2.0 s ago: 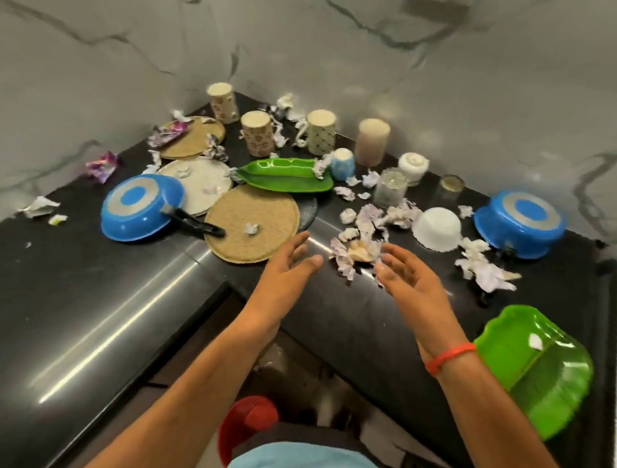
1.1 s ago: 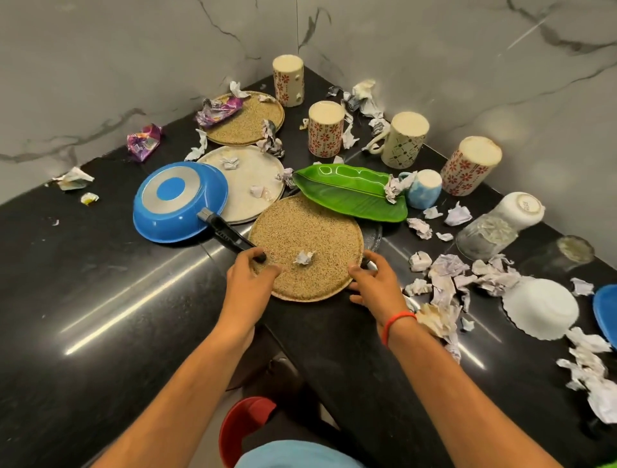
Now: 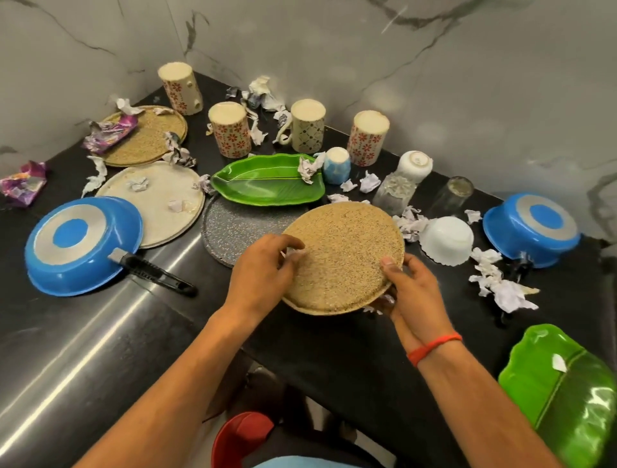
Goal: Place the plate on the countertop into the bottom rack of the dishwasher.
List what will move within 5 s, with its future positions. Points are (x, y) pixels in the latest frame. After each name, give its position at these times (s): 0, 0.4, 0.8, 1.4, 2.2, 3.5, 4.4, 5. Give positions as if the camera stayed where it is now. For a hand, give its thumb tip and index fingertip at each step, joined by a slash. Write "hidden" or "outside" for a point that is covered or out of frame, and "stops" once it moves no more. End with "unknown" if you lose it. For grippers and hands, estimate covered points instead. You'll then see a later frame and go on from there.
tan speckled plate: (342, 258) (478, 289) outside hidden outside outside outside outside
left hand: (300, 252)/(304, 243) (354, 281)/(364, 229) (591, 394)/outside outside outside outside outside outside
right hand: (384, 260)/(380, 251) (536, 312)/(533, 299) outside unknown

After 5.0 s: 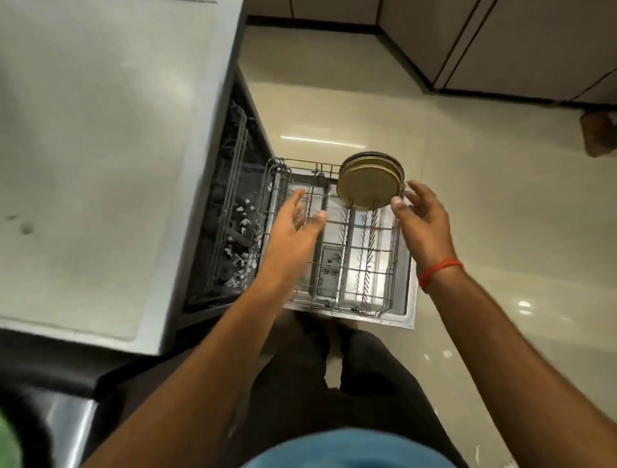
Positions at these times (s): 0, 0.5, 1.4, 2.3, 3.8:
left hand: (322, 211)/(303, 185) (55, 305)/(23, 265) outside outside outside
right hand: (393, 199)/(406, 182) (268, 156)/(257, 133) outside outside outside

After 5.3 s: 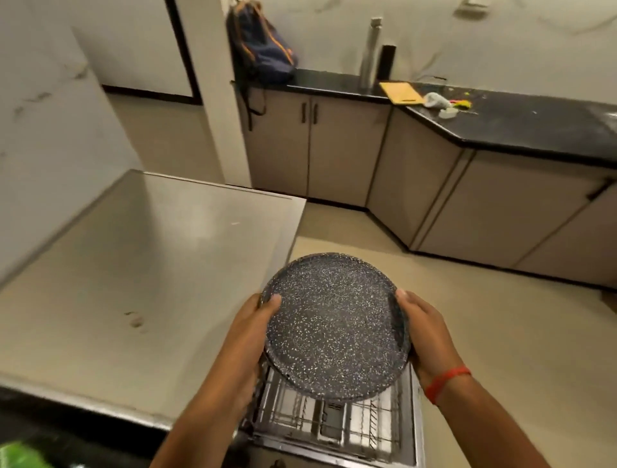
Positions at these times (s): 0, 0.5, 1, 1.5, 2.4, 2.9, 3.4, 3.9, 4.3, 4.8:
dark gray speckled plate: (335, 326) (405, 331) (380, 359) (379, 315) (370, 323) (373, 321) (373, 321) (373, 321) (373, 321) hidden
left hand: (282, 291)/(279, 287) (365, 307)/(360, 301) (348, 352)/(350, 355) (352, 311)/(353, 309) (353, 317)/(348, 318) (360, 318)/(352, 307) (377, 315)/(365, 304) (316, 367)/(296, 345) outside unknown
right hand: (397, 293)/(382, 296) (453, 328)/(444, 332) (413, 366)/(413, 364) (409, 322)/(403, 318) (393, 323)/(393, 320) (390, 322)/(396, 314) (409, 316)/(412, 302) (358, 329)/(348, 316) outside unknown

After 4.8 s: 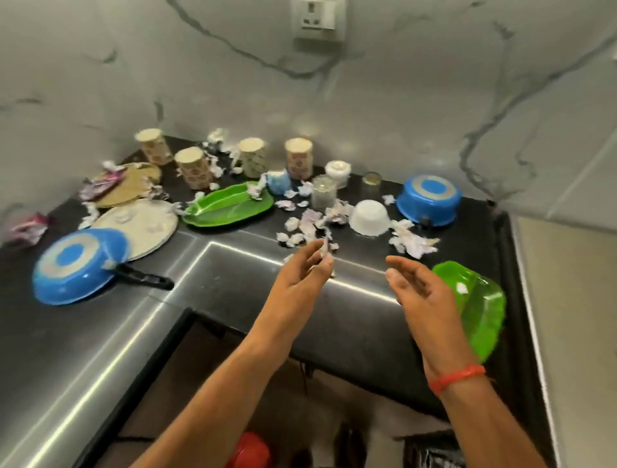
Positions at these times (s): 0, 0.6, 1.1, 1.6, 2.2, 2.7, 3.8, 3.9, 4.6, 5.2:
off-white speckled plate: (138, 228) (138, 228) (138, 228) (137, 218) (154, 219) (184, 181) (424, 220) (456, 230) outside outside
left hand: (333, 259)/(327, 236) (210, 233)/(198, 220) (160, 224)/(145, 214) (167, 221)/(165, 224) (181, 216)/(178, 221) (173, 200)/(165, 185) (377, 162)/(394, 179) (406, 166)/(420, 182) outside outside
right hand: (386, 271)/(384, 259) (258, 228)/(252, 221) (161, 230)/(159, 224) (155, 211)/(165, 211) (179, 219)/(171, 220) (202, 169)/(195, 169) (505, 216)/(481, 217) (551, 232)/(523, 227) outside unknown

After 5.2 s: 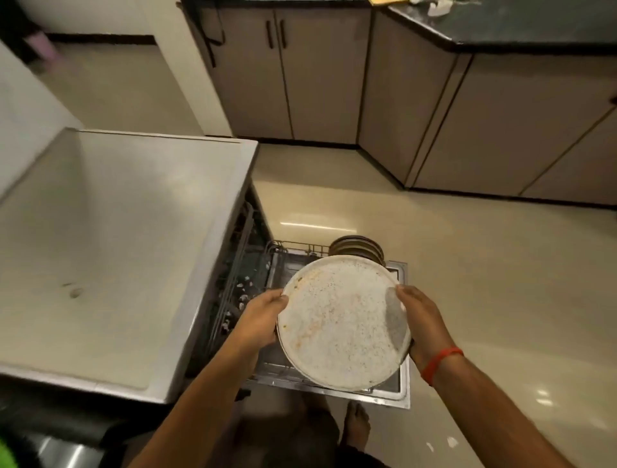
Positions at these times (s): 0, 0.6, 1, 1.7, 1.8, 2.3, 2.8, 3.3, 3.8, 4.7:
off-white speckled plate: (343, 322) (357, 332) (358, 269) (353, 260) (353, 261) (353, 270) (354, 268) (354, 268) (354, 268) hidden
left hand: (284, 296)/(293, 294) (321, 326)/(323, 326) (329, 271)/(328, 267) (327, 259)/(325, 254) (327, 261)/(325, 257) (333, 267)/(331, 264) (332, 274)/(327, 262) (328, 277)/(317, 262) (151, 342)/(133, 316) unknown
right hand: (397, 287)/(386, 288) (390, 330)/(384, 328) (386, 274)/(383, 274) (382, 265)/(377, 263) (381, 266)/(377, 265) (374, 273)/(375, 267) (367, 273)/(374, 263) (359, 269)/(364, 253) (226, 294)/(216, 267) unknown

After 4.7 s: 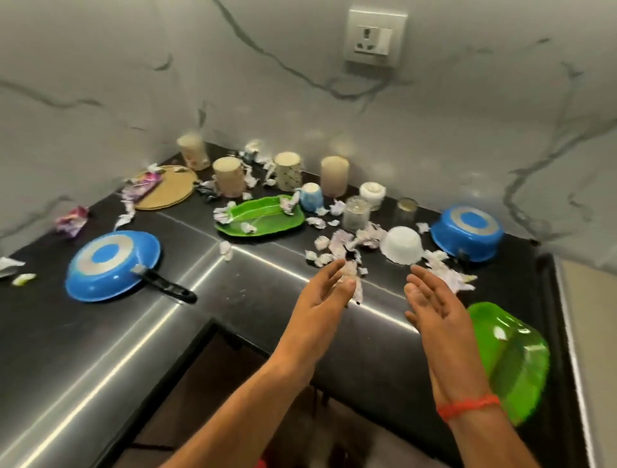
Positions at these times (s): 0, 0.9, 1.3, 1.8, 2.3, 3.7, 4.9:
tan speckled plate: (163, 187) (163, 187) (163, 187) (163, 182) (156, 188) (360, 180) outside
purple snack wrapper: (141, 186) (141, 186) (141, 186) (141, 186) (130, 195) (210, 199) hidden
left hand: (356, 277)/(349, 254) (227, 206)/(222, 201) (196, 185)/(190, 185) (185, 199)/(177, 190) (178, 198)/(166, 199) (296, 210)/(282, 194) outside
right hand: (405, 285)/(409, 263) (267, 206)/(265, 196) (210, 183)/(212, 181) (187, 184)/(191, 187) (186, 187)/(191, 198) (373, 191)/(370, 187) outside

